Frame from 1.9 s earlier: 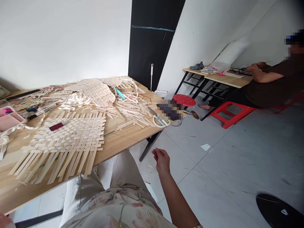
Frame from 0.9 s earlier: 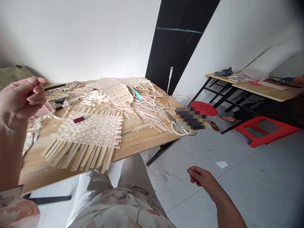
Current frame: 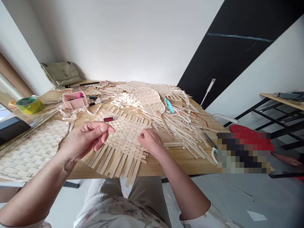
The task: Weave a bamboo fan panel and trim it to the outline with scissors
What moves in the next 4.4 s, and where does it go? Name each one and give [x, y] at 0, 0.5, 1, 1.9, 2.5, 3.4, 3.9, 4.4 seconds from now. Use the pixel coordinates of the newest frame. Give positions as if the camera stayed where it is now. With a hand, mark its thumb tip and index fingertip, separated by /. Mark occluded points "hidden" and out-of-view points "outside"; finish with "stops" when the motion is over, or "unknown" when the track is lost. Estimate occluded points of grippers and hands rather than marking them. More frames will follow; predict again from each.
thin brown thread: [127, 134] [132, 136] [135, 131] [138, 134] [134, 138] [138, 138] [137, 140] [134, 140]
left hand: [109, 127]/[113, 132] [118, 133]/[122, 138] [131, 130]/[138, 131] [135, 132]/[139, 142] [133, 132]/[138, 134] [139, 134]/[138, 139] [138, 136]/[137, 136] [135, 134]/[132, 140]
right hand: [140, 136]/[140, 138] [141, 132]/[140, 135] [135, 130]/[135, 132] [136, 133]/[141, 134] [133, 138]/[134, 146] [137, 138]/[137, 145] [135, 141]/[137, 148] [133, 139]/[134, 146]

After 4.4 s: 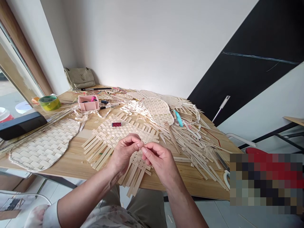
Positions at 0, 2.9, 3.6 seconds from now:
thin brown thread: [143, 148] [229, 207] [188, 174]
left hand: [144, 142]/[140, 147] [233, 172]/[208, 170] [184, 137]/[172, 140]
right hand: [141, 146]/[142, 154] outside [183, 148]/[181, 155]

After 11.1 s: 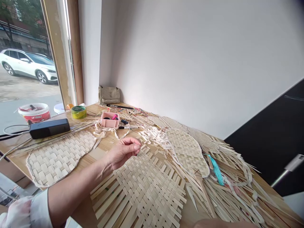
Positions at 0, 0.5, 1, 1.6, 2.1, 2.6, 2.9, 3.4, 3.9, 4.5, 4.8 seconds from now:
thin brown thread: hidden hidden [152, 182] [150, 183] [149, 184] [149, 185] [149, 185] [149, 185] [148, 185] [145, 185] [144, 189]
left hand: [140, 146]/[138, 146] [141, 147]/[139, 147] [143, 149]/[142, 148] [143, 150]/[141, 148] [144, 150]/[141, 149] [144, 150]/[141, 148] [144, 150]/[141, 149] [144, 151]/[141, 150] [144, 150]/[141, 149] [143, 148]/[141, 149] [141, 150]/[140, 148]

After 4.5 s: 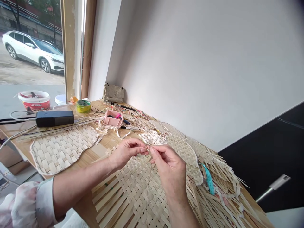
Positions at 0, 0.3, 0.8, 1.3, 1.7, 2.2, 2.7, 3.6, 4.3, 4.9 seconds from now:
thin brown thread: [149, 184] [147, 187] [148, 192] [148, 192] [148, 191] [148, 191] [148, 192] [148, 190] stops

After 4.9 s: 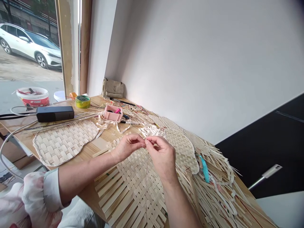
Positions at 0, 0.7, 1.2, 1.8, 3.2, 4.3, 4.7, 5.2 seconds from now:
thin brown thread: [146, 176] [145, 167] [158, 176] [179, 162] [213, 150] [276, 147] [284, 148] outside
metal sewing needle: [144, 141] [146, 140] [145, 139] [151, 152] [216, 93] outside hidden hidden
left hand: [149, 145]/[145, 146] [148, 144]/[144, 146] [145, 141]/[142, 143] [151, 153]/[147, 151] [202, 99]/[220, 93] outside unknown
right hand: [148, 140]/[145, 141] [151, 135]/[152, 138] [154, 148]/[155, 152] [179, 159]/[180, 164] [213, 195]/[215, 197] [238, 208]/[232, 210] [273, 211]/[268, 210] outside

